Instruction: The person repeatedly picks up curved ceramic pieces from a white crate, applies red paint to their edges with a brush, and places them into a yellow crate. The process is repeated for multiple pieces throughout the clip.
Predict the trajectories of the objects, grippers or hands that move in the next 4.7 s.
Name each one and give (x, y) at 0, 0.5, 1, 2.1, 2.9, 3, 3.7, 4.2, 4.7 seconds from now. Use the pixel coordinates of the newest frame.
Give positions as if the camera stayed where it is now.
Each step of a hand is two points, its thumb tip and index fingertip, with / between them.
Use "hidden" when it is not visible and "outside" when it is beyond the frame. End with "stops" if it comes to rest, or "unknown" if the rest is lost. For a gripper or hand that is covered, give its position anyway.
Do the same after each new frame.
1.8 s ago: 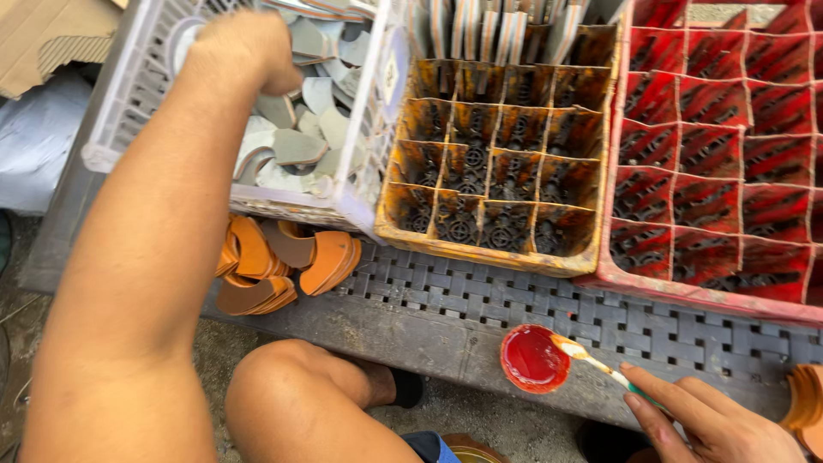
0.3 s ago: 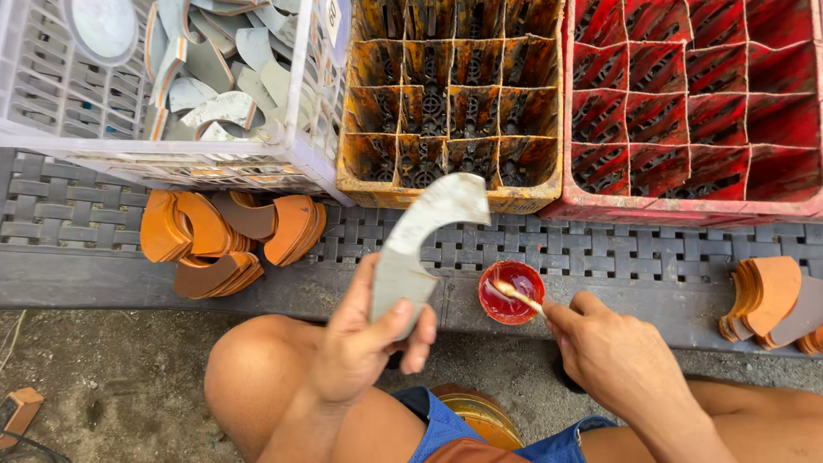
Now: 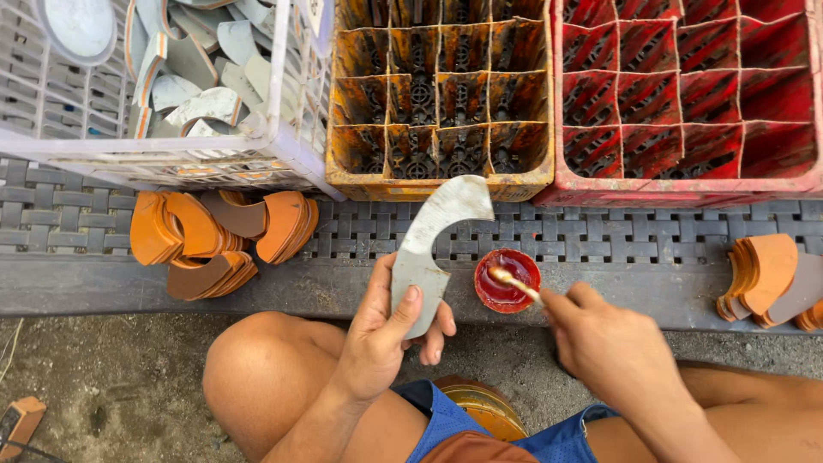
green and white toothbrush: (538, 297) (549, 304) (554, 307) (545, 312) (574, 311) (558, 310) (530, 373) (584, 285) (554, 265)
curved grey piece: (419, 244) (406, 240) (403, 242) (399, 248) (399, 252) (401, 249) (401, 250) (458, 279) (459, 283)
left hand: (413, 286)/(427, 266) (404, 279)/(414, 255) (403, 282)/(413, 260) (400, 290)/(411, 262) (399, 290)/(408, 263) (402, 289)/(411, 263) (402, 291)/(411, 265) (463, 325)/(462, 302) (467, 336)/(468, 309)
right hand: (557, 321)/(545, 290) (561, 330)/(562, 303) (564, 333)/(568, 314) (554, 336)/(554, 309) (583, 331)/(587, 303) (569, 341)/(572, 315) (560, 386)/(552, 385) (595, 319)/(600, 286) (564, 292)/(562, 262)

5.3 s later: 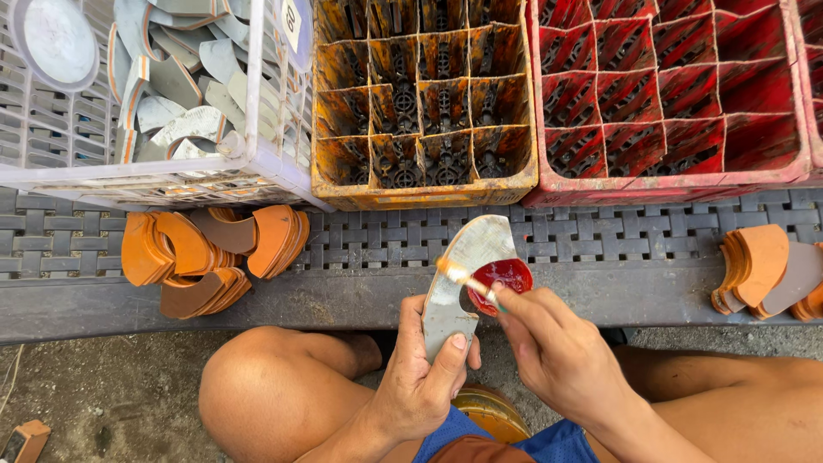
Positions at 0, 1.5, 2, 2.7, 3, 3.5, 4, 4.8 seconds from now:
green and white toothbrush: (491, 297) (513, 285) (520, 294) (529, 258) (507, 278) (572, 279) (587, 266) (595, 311)
curved grey piece: (449, 279) (438, 278) (453, 287) (439, 281) (440, 274) (474, 304) (480, 307) (493, 345)
left hand: (459, 336)/(454, 310) (453, 334)/(446, 305) (460, 340)/(460, 311) (454, 329)/(449, 303) (452, 329)/(447, 304) (429, 337)/(439, 292) (425, 337)/(442, 298) (428, 355)/(461, 325)
right hand: (510, 314)/(504, 279) (528, 310)/(522, 280) (565, 323)/(526, 283) (547, 295)/(540, 262) (517, 309)/(518, 277) (608, 302)/(583, 271) (630, 294)/(600, 263) (620, 328)/(583, 298)

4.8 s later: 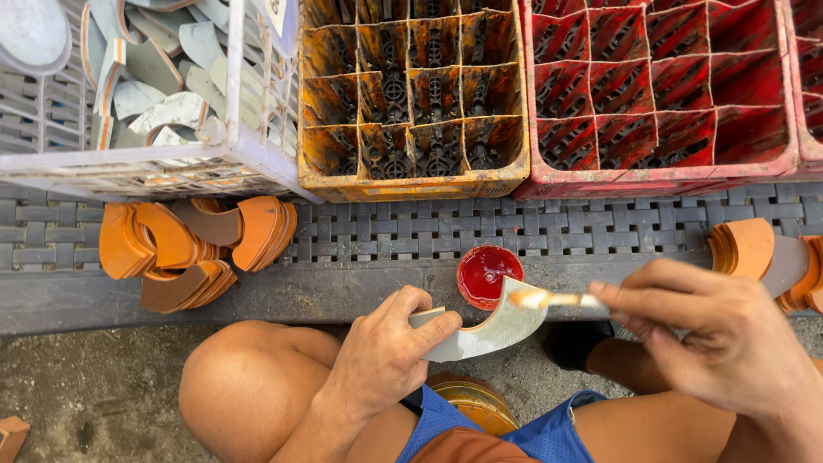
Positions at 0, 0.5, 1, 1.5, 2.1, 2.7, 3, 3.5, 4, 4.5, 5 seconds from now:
green and white toothbrush: (589, 301) (597, 259) (528, 322) (530, 303) (528, 321) (524, 285) (525, 291) (543, 294) (585, 271) (564, 297) (580, 257)
curved grey piece: (486, 337) (480, 316) (467, 299) (462, 295) (451, 288) (447, 283) (447, 284) (445, 282) (463, 309) (477, 323) (477, 320)
left hand: (421, 347)/(454, 317) (418, 331)/(442, 304) (411, 325)/(432, 293) (412, 327)/(429, 285) (402, 319)/(418, 278) (400, 312)/(416, 277) (401, 315)/(415, 277) (399, 313)/(413, 280) (404, 329)/(428, 298) (413, 336)/(438, 309) (414, 332)/(439, 302)
right hand: (613, 318)/(577, 288) (639, 286)/(617, 258) (580, 347)/(537, 315) (563, 333)/(530, 292) (563, 344)/(521, 310) (542, 315)/(532, 284) (555, 323)/(543, 292) (567, 322)/(552, 289) (608, 295)/(593, 263) (597, 317)/(574, 285) (603, 279)/(593, 253)

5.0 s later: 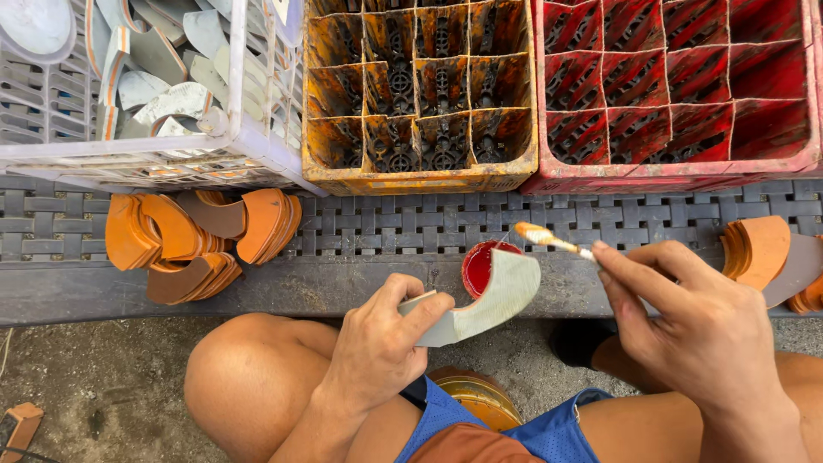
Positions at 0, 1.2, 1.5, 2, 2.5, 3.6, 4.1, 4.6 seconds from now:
green and white toothbrush: (586, 253) (512, 302) (514, 302) (570, 253) (580, 247) (658, 232) (692, 241) (684, 239)
curved grey piece: (481, 316) (457, 291) (458, 286) (470, 297) (477, 312) (437, 271) (386, 107) hidden
left hand: (418, 328)/(444, 298) (408, 315)/(425, 276) (403, 314)/(421, 276) (407, 321)/(432, 287) (412, 324)/(441, 299) (435, 311)/(440, 306) (363, 197)/(361, 166) outside
right hand: (610, 276)/(600, 250) (536, 325)/(523, 293) (541, 327)/(525, 293) (592, 277)/(583, 245) (606, 271)/(598, 243) (667, 249)/(678, 219) (697, 267)/(711, 229) (696, 271)/(707, 228)

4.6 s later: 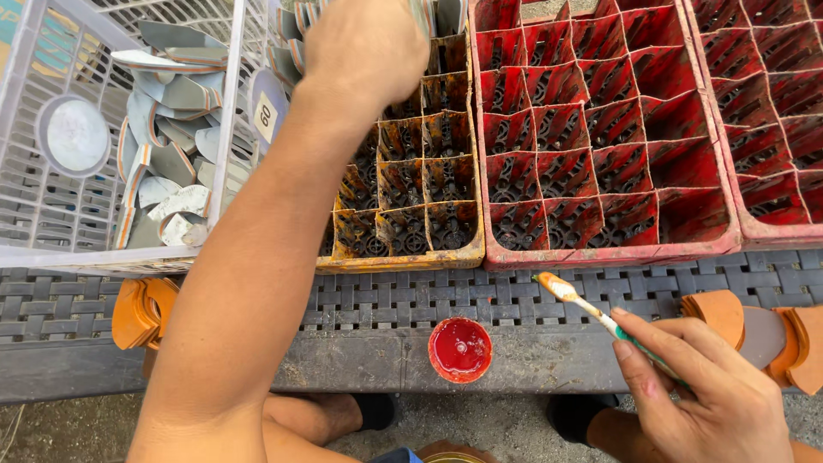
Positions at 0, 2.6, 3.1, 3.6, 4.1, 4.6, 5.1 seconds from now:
green and white toothbrush: (610, 324) (558, 353) (532, 351) (524, 352) (478, 358) (492, 367) (484, 376)
curved grey and white piece: (181, 201) (181, 201) (181, 210) (25, 213) (388, 388) (366, 350) (344, 331)
left hand: (401, 26)/(388, 17) (161, 105)/(142, 102) (174, 238)/(154, 215) (14, 138)/outside (386, 416)/(395, 357) (370, 352)/(344, 311) (369, 374)/(325, 363)
right hand: (623, 355)/(627, 314) (577, 378)/(569, 344) (549, 378)/(541, 342) (538, 378)/(532, 343) (498, 382)/(484, 347) (505, 389)/(497, 359) (500, 397)/(494, 371)

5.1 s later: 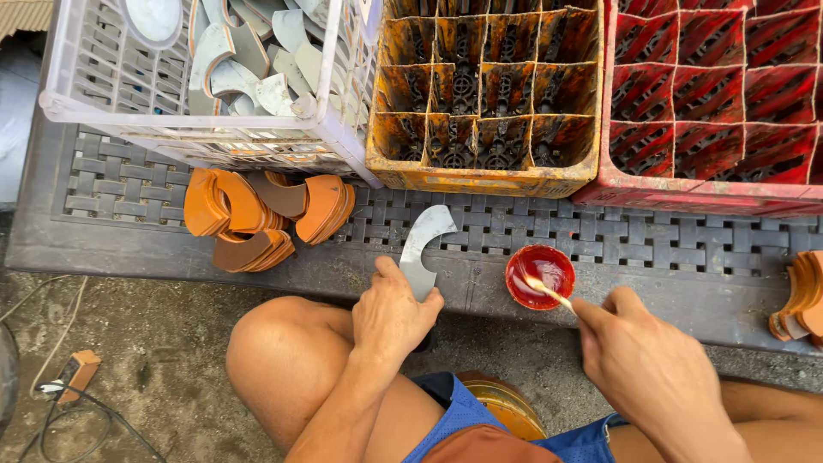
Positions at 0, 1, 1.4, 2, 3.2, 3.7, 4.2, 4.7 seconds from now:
green and white toothbrush: (568, 305) (558, 345) (680, 305) (569, 250) (589, 241) (536, 299) (579, 288) (518, 285)
curved grey and white piece: (414, 244) (431, 234) (453, 241) (481, 261) (454, 248) (490, 268) (495, 273) (485, 255)
left hand: (434, 292)/(388, 275) (454, 276)/(422, 256) (471, 295)/(456, 270) (495, 321)/(486, 291) (483, 308)/(469, 289) (498, 324)/(493, 294) (505, 329)/(499, 299) (498, 319)/(486, 287)
right hand: (586, 327)/(579, 301) (583, 368)/(572, 342) (682, 340)/(662, 313) (586, 297)/(572, 258) (577, 277)/(590, 247) (581, 327)/(548, 287) (608, 316)/(584, 284) (545, 305)/(540, 270)

